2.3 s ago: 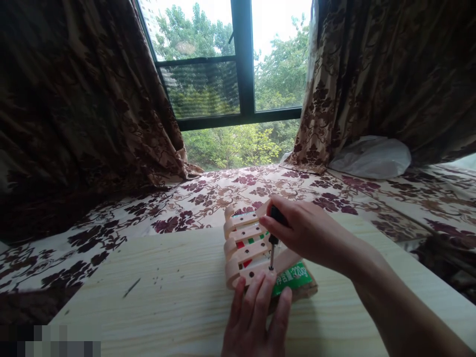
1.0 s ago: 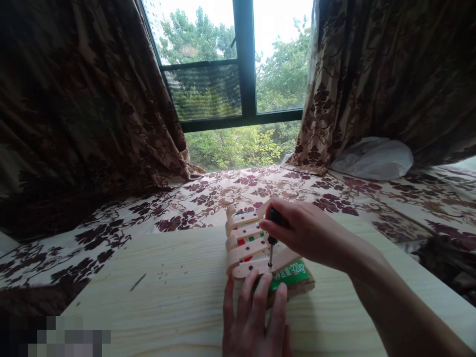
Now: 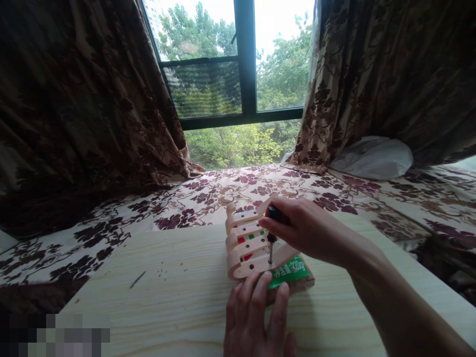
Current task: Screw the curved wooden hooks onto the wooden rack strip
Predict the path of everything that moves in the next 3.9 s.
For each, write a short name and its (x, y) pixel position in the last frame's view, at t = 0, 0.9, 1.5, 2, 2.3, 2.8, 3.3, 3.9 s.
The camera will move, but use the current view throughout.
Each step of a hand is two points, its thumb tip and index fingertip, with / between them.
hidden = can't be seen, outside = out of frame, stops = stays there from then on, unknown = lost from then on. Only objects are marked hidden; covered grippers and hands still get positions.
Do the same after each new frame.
left hand: (289, 324)/(287, 290) (283, 320)/(291, 302) (278, 326)/(289, 306) (275, 328)/(287, 304) (279, 326)/(287, 302) (277, 328)/(287, 303) stops

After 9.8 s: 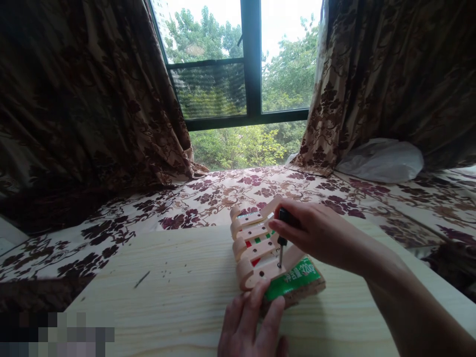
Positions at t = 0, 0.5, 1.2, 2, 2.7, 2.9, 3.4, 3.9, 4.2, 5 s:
left hand: (269, 325)/(279, 302) (267, 322)/(283, 304) (252, 308)/(264, 285) (261, 317)/(269, 290) (262, 318)/(272, 291) (257, 314)/(267, 288) (252, 312)/(261, 288) (256, 308)/(258, 276) (256, 315)/(257, 281) (255, 313)/(259, 283)
right hand: (274, 223)/(281, 227) (276, 224)/(284, 227) (273, 227)/(279, 233) (273, 230)/(278, 233) (268, 227)/(275, 228) (267, 229)/(276, 233) (269, 227)/(277, 232) (267, 228)/(278, 232) (268, 231)/(278, 234) (267, 233)/(271, 234)

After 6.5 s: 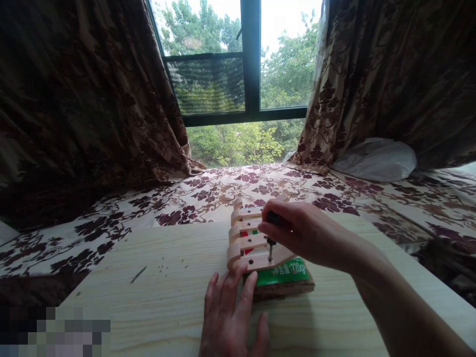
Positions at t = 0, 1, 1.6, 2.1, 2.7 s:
green rack board with curved wooden hooks: (268, 251) (268, 252) (268, 251) (268, 252) (270, 263)
left hand: (249, 307)/(255, 277) (251, 307)/(257, 277) (251, 307)/(256, 276) (251, 306)/(257, 277) outside
right hand: (262, 227)/(270, 230) (266, 220)/(272, 226) (270, 218)/(278, 224) (266, 216)/(275, 223) (267, 219)/(279, 228)

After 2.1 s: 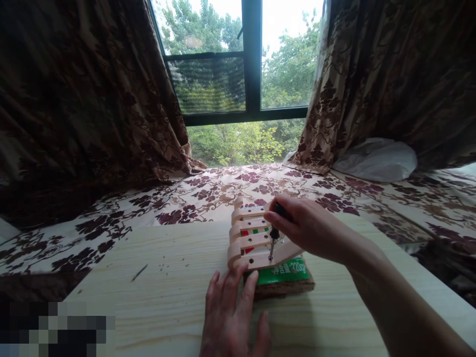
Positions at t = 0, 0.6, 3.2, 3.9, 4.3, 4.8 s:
green rack board with curved wooden hooks: (269, 251) (270, 261) (267, 249) stops
left hand: (252, 304)/(257, 275) outside (262, 293)/(274, 284) (268, 292)/(280, 287) (270, 298)/(279, 287) (274, 299)/(278, 284)
right hand: (267, 215)/(275, 222) (268, 218)/(279, 226) (265, 225)/(266, 225) (262, 215)/(273, 221) (265, 224)/(271, 226) (264, 225)/(268, 226)

